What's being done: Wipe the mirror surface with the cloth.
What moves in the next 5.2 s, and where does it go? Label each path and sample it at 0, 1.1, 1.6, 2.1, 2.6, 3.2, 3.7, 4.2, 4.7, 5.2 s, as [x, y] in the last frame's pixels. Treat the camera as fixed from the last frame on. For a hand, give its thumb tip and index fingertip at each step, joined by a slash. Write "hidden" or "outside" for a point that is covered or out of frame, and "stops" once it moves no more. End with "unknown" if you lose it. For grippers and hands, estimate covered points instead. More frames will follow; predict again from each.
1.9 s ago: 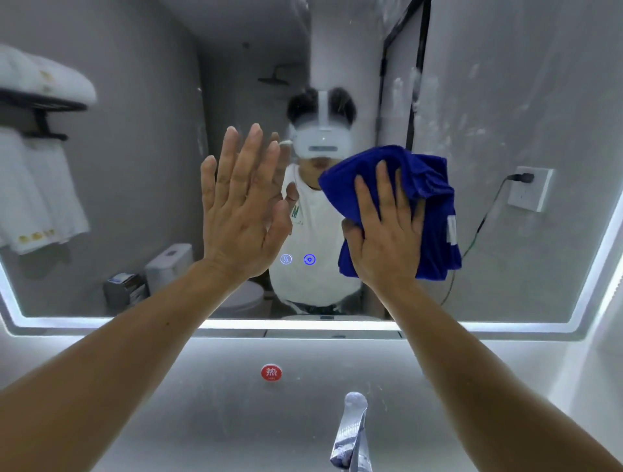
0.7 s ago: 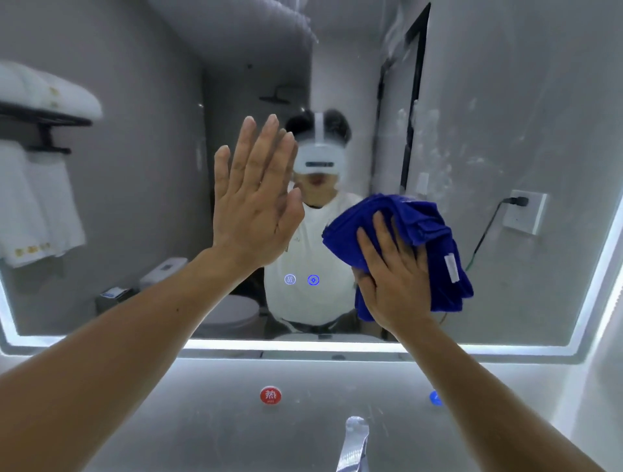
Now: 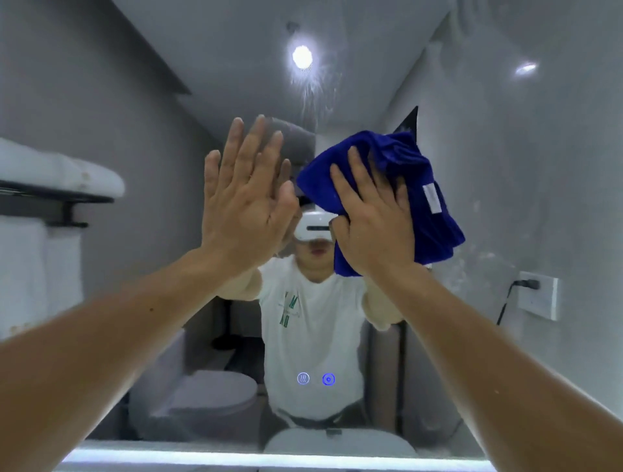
blue cleaning cloth: [382, 200] [415, 195] [338, 124] [395, 84] [375, 136] [392, 87] outside [402, 61] [360, 35] [409, 57]
left hand: [280, 182]/[273, 131] [279, 136]/[277, 76] [263, 92]/[259, 26] [245, 72]/[241, 7] [250, 66]/[247, 4] [305, 23]/outside outside outside [252, 17]/outside [260, 21]/outside
right hand: [343, 214]/[339, 169] [381, 218]/[359, 180] [287, 136]/[279, 96] [354, 73]/[355, 26] [343, 159]/[322, 124] [348, 94]/[333, 49] outside [371, 75]/[345, 43] [322, 44]/[299, 0] [369, 61]/[355, 14]

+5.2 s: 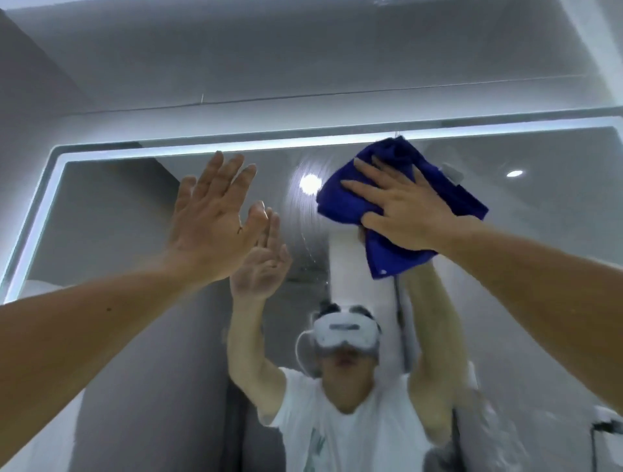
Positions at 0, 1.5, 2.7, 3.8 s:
blue cleaning cloth: [397, 204] [354, 197] outside outside
left hand: [258, 200]/[249, 161] [261, 220]/[256, 174] [335, 320]/[326, 262] [430, 404]/[405, 335]
right hand: [362, 210]/[344, 177] [309, 201]/[301, 164] outside/[390, 452] outside

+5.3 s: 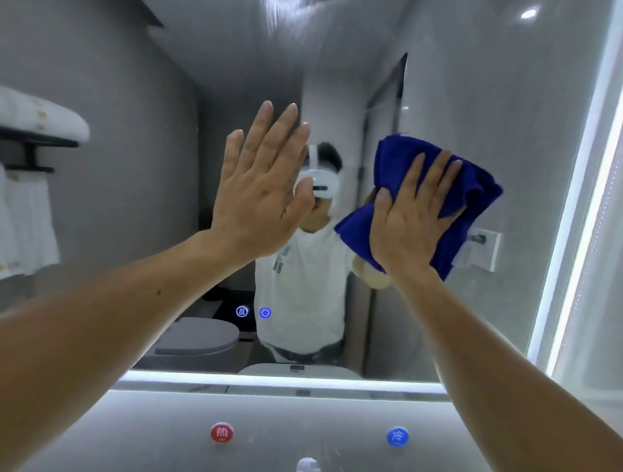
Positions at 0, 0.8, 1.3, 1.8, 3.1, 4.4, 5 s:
blue cleaning cloth: [421, 206] [396, 263] [409, 220] [384, 249] outside [255, 89] [335, 37]
left hand: [304, 175]/[300, 123] [304, 182]/[299, 134] [297, 178]/[293, 130] [305, 154]/[301, 102] outside outside [198, 6]/outside
right hand: [388, 192]/[423, 160] [370, 298]/[364, 244] [361, 225]/[376, 183] [347, 253]/[352, 225] outside [214, 98]/[205, 78] [284, 9]/outside

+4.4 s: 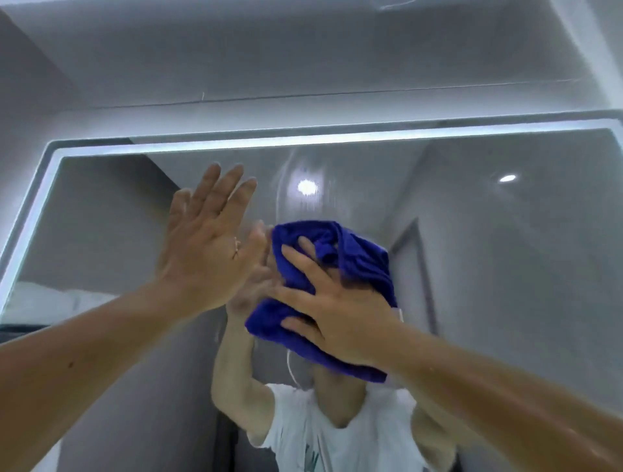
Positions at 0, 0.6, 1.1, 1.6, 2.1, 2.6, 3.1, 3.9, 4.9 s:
blue cleaning cloth: [326, 295] [395, 241] outside [537, 403] outside outside outside outside outside
left hand: [258, 221]/[250, 177] [288, 247]/[281, 201] [361, 314]/[348, 253] [400, 347]/[381, 290] [479, 414]/[445, 347] [468, 440]/[434, 368] [383, 445]/[358, 372] [513, 463]/[490, 387] outside/[491, 401]
right hand: [288, 311]/[276, 290] [347, 227]/[352, 202] outside/[424, 441] [488, 402]/[464, 361] outside outside outside/[420, 429] [578, 455]/[569, 410] outside

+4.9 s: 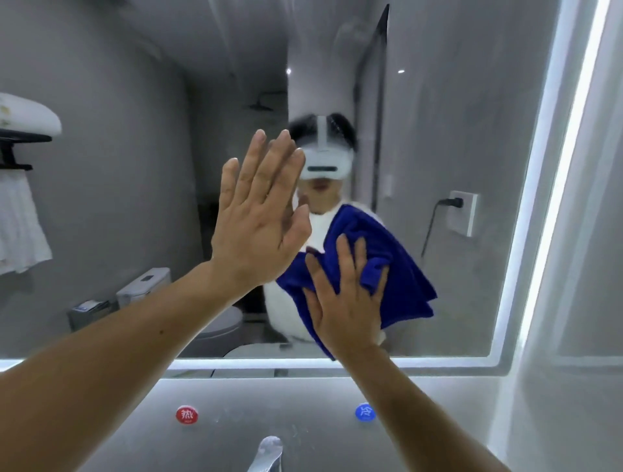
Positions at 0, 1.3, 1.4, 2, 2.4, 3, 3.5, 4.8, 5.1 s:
blue cleaning cloth: [355, 280] [397, 216] [406, 145] outside outside outside outside [429, 156] [426, 268]
left hand: [301, 202]/[292, 147] [323, 59]/outside [319, 21]/outside outside outside outside outside [353, 91]/[350, 21] [380, 149]/[378, 88]
right hand: [308, 280]/[316, 247] [356, 209]/[361, 181] [366, 128]/[373, 103] outside outside outside outside [388, 147]/[391, 119] [389, 270]/[391, 238]

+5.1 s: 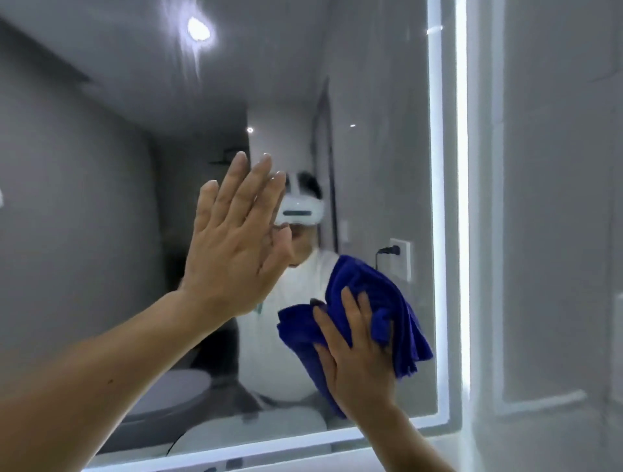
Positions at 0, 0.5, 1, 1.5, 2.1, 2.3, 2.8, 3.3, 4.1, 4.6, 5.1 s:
blue cleaning cloth: [355, 329] [411, 293] [426, 368] [426, 394] [415, 413] [431, 330] [430, 272] [425, 159] [425, 112] [420, 12] outside
left hand: [280, 226]/[274, 171] [318, 271]/[318, 221] [339, 304]/[334, 253] [341, 324]/[337, 271] [322, 314]/[316, 262] [334, 289]/[330, 237] [325, 220]/[321, 160] [329, 122]/[322, 60] [302, 81]/[297, 23] [311, 10]/outside outside
right hand: [320, 335]/[320, 301] [378, 284]/[379, 258] [397, 369]/[400, 341] [391, 384]/[397, 359] [383, 419]/[382, 389] [406, 321]/[407, 294] [406, 263]/[411, 236] [397, 121]/[407, 107] [391, 68]/[402, 53] outside outside

